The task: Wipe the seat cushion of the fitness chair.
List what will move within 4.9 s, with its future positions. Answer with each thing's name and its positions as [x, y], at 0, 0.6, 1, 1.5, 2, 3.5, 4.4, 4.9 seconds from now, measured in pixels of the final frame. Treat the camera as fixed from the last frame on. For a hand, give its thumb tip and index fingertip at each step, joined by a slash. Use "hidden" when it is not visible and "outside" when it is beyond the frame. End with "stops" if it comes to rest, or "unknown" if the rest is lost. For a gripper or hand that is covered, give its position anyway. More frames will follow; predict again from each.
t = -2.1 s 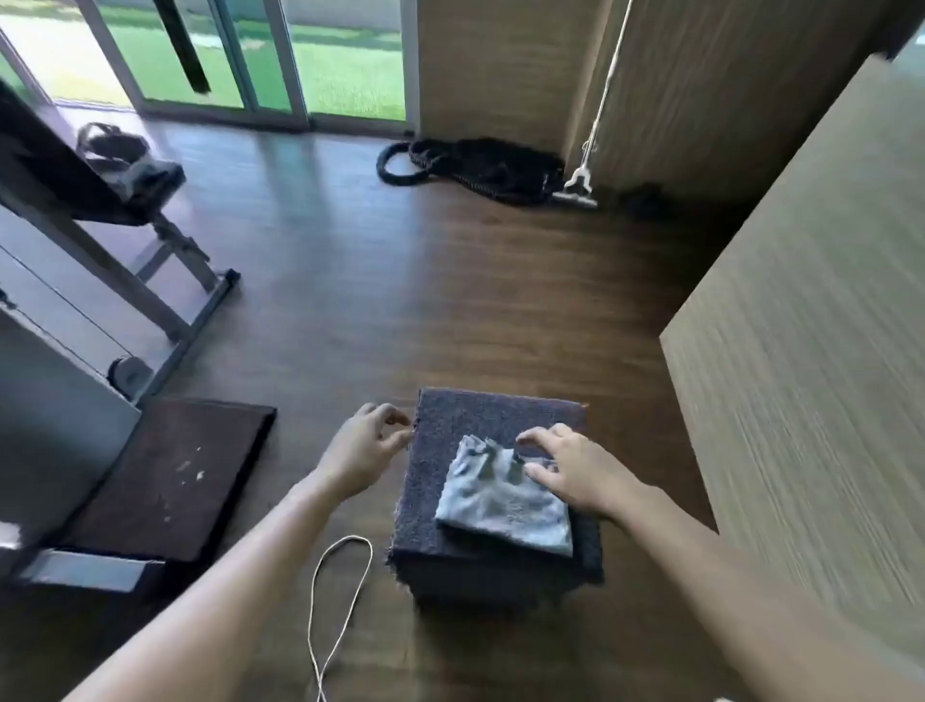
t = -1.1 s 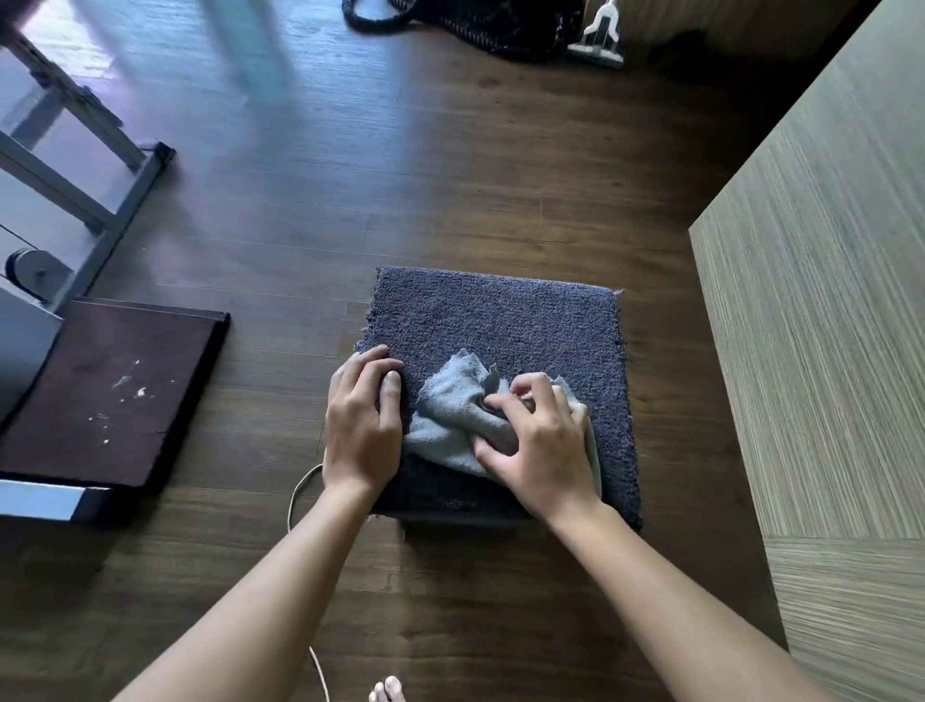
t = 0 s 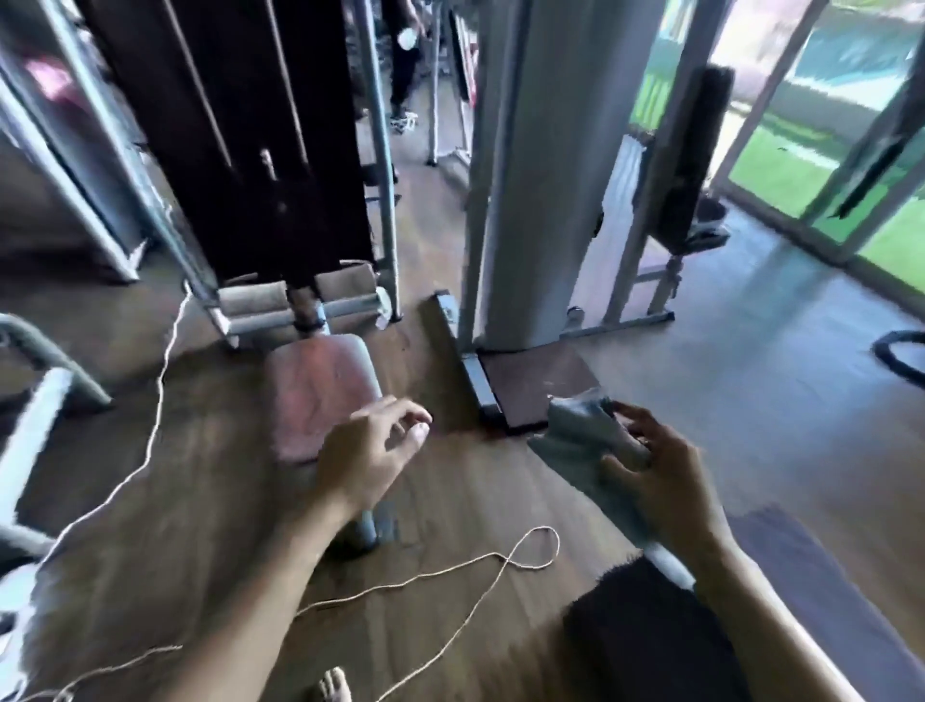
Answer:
grey-blue towel: [596, 456] [299, 396] [311, 407] [322, 421] [328, 407] [345, 366] [320, 356] [312, 358]
left hand: [425, 427]/[429, 426] [193, 410]/[199, 411] [262, 421]/[265, 418] [271, 412]/[276, 405] [271, 414]/[276, 407] [288, 408]/[282, 396] stops
right hand: [600, 465]/[598, 411] [303, 393]/[306, 380] [317, 400]/[308, 391] [306, 431]/[302, 423] [308, 414]/[309, 405] [331, 376]/[327, 368] [294, 366]/[288, 358] [288, 370]/[283, 360]

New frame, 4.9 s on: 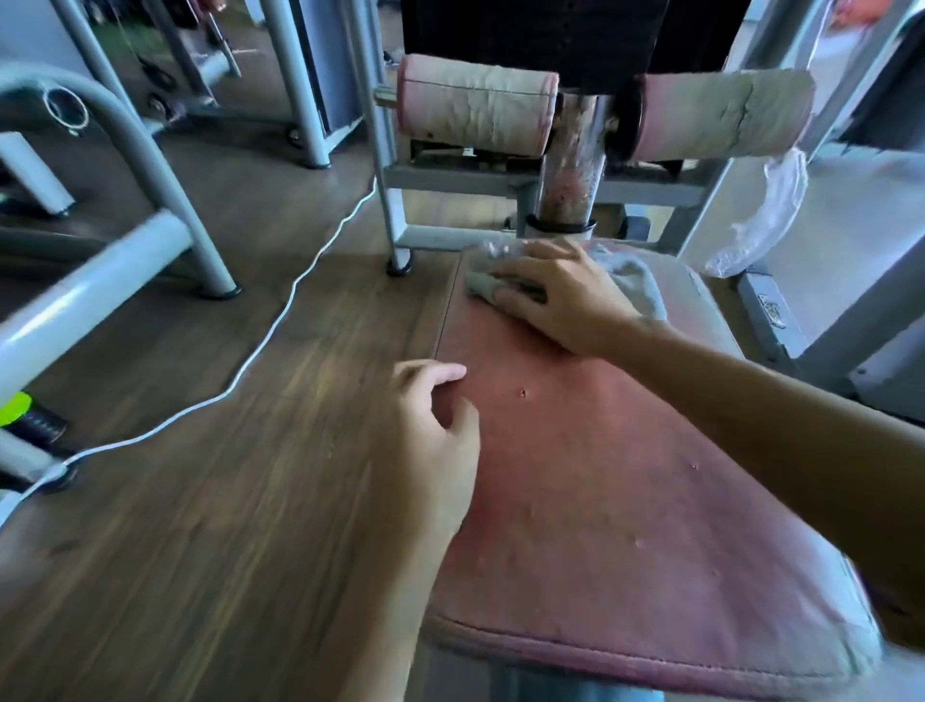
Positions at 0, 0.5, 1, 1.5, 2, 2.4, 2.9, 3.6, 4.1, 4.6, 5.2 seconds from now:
grey-blue towel: [567, 278] [589, 297] [658, 408] [772, 622] outside outside outside outside outside outside outside
left hand: [452, 400]/[466, 371] [454, 397]/[469, 365] [456, 394]/[474, 366] [489, 457]/[505, 433] [485, 483]/[508, 448] [475, 467]/[503, 443] [484, 482]/[513, 450] [479, 477]/[509, 451] [478, 471]/[509, 443] [474, 470]/[507, 444] [482, 484]/[512, 447]
right hand: [498, 289]/[491, 261] [522, 313]/[505, 285] [572, 406]/[552, 358] [623, 583]/[597, 498] outside/[608, 676] [559, 684]/[596, 683] [498, 682]/[529, 674] [496, 656]/[504, 673] [672, 696]/[691, 694] [666, 692]/outside outside

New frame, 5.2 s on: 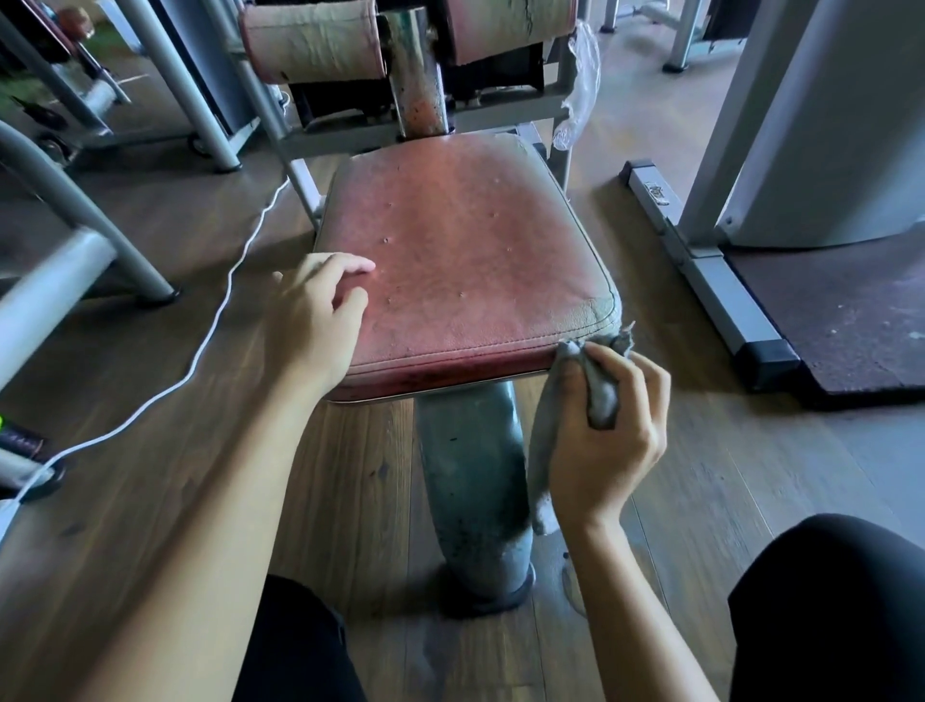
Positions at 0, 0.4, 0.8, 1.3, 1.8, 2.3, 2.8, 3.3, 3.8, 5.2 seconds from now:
grey-blue towel: [578, 405] [586, 392] [546, 378] [523, 307] [583, 268] [669, 323] [620, 343] [658, 378] [616, 318] [571, 250]
left hand: [349, 289]/[372, 268] [351, 289]/[373, 273] [350, 291]/[373, 272] [354, 288]/[372, 269] [424, 255]/[434, 252] [519, 248]/[533, 238] [525, 245]/[533, 238] [527, 244]/[531, 240] [536, 232]/[532, 241] [510, 198]/[513, 186]
right hand: [575, 364]/[589, 354] [594, 354]/[606, 341] [527, 356]/[535, 333] [454, 250]/[465, 232] [523, 232]/[504, 203] [654, 260]/[650, 236] [619, 277]/[609, 266] [629, 313]/[622, 297] [605, 243]/[591, 237] [573, 186]/[558, 181]

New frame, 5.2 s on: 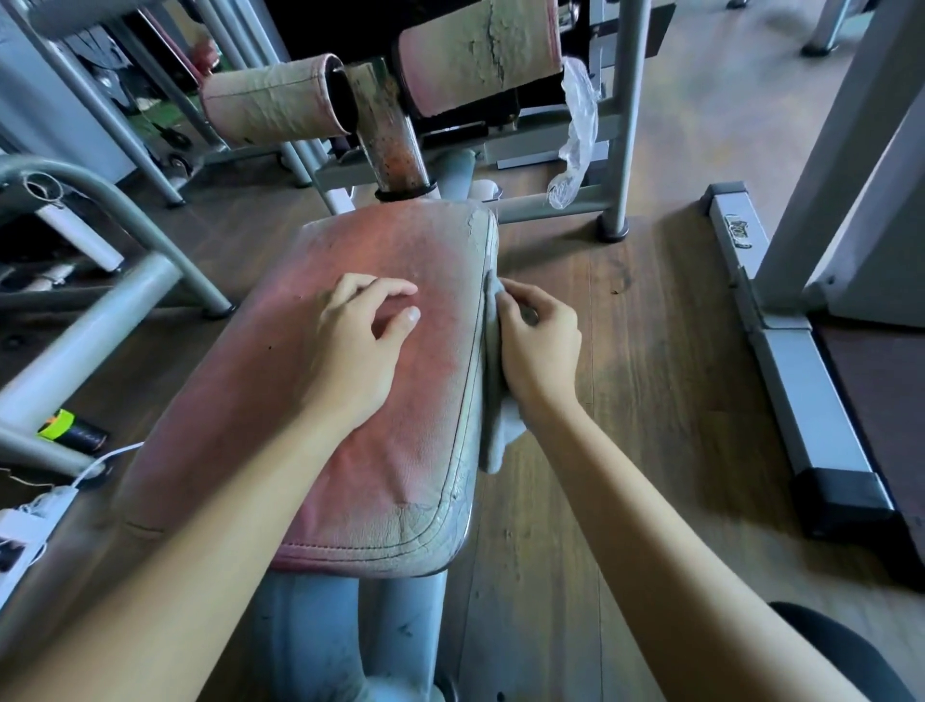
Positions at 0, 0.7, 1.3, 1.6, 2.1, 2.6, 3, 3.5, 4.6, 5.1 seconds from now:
grey-blue towel: [496, 369] [507, 285] [513, 304] [421, 222] [431, 224] [462, 209] [482, 218] [462, 213] [411, 206] [383, 219]
left hand: [411, 308]/[421, 291] [412, 305]/[418, 291] [401, 281]/[404, 270] [341, 256]/[349, 247] [343, 264]/[349, 252] [345, 267]/[349, 255] [346, 265]/[349, 256] [347, 270]/[350, 261] [350, 274]/[353, 262] [342, 269]/[342, 264]
right hand: [503, 292]/[490, 280] [503, 212]/[493, 209] [497, 225]/[489, 216] [421, 201]/[424, 196] [427, 210]/[433, 209] [423, 169]/[425, 180] [438, 196]/[435, 205] [401, 191]/[408, 208] [348, 198]/[352, 205] [319, 220]/[321, 227]

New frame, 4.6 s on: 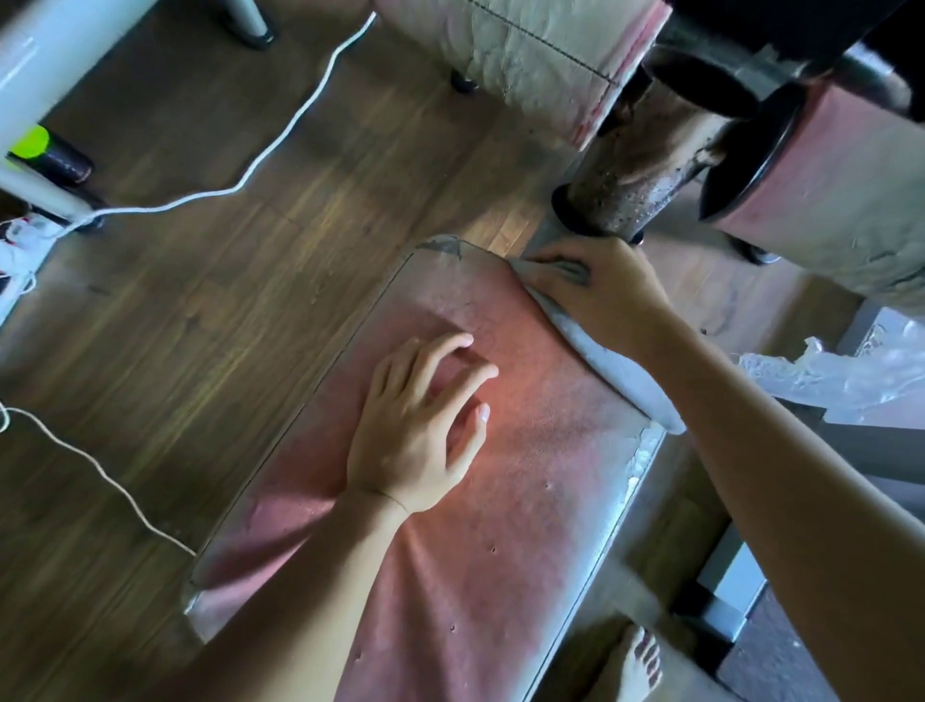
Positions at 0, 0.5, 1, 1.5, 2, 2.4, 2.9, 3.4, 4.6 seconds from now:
grey-blue towel: [593, 344] [545, 295] [506, 280] [573, 420] [504, 555] [478, 561] [448, 584] [383, 619] [229, 648]
left hand: [474, 404]/[483, 373] [469, 397]/[469, 367] [467, 395]/[469, 364] [464, 401]/[467, 369] [336, 446]/[372, 425] [329, 441]/[370, 423] [332, 447]/[371, 429] [330, 450]/[356, 447] [263, 546]/[279, 552]
right hand: [521, 262]/[518, 255] [463, 245]/[459, 235] [435, 231]/[425, 216] [543, 390]/[540, 330] [468, 536]/[488, 479] [437, 532]/[490, 495] [421, 544]/[477, 517] [367, 576]/[420, 557] [229, 659]/[276, 623]

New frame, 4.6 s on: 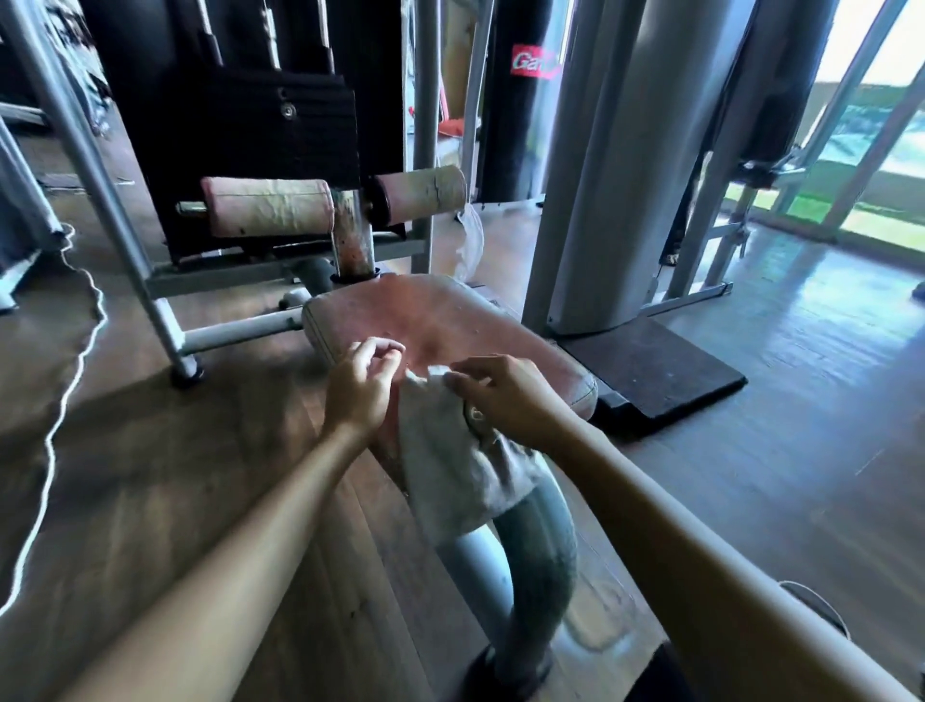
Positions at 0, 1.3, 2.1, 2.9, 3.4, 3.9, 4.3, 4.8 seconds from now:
grey-blue towel: [460, 456] [267, 517] [352, 463] [387, 501] [371, 471] [348, 421] [348, 423] [338, 403]
left hand: [402, 352]/[410, 354] [296, 497]/[270, 465] [335, 435]/[322, 427] [379, 470]/[360, 436] [360, 437]/[345, 412] [332, 383]/[324, 370] [334, 383]/[325, 368] [323, 363]/[316, 351]
right hand: [450, 374]/[448, 375] [415, 394]/[405, 386] [418, 390]/[408, 387] [422, 388]/[410, 385] [377, 365]/[370, 363] [369, 354]/[358, 349] [364, 346]/[358, 339] [365, 341]/[359, 320]

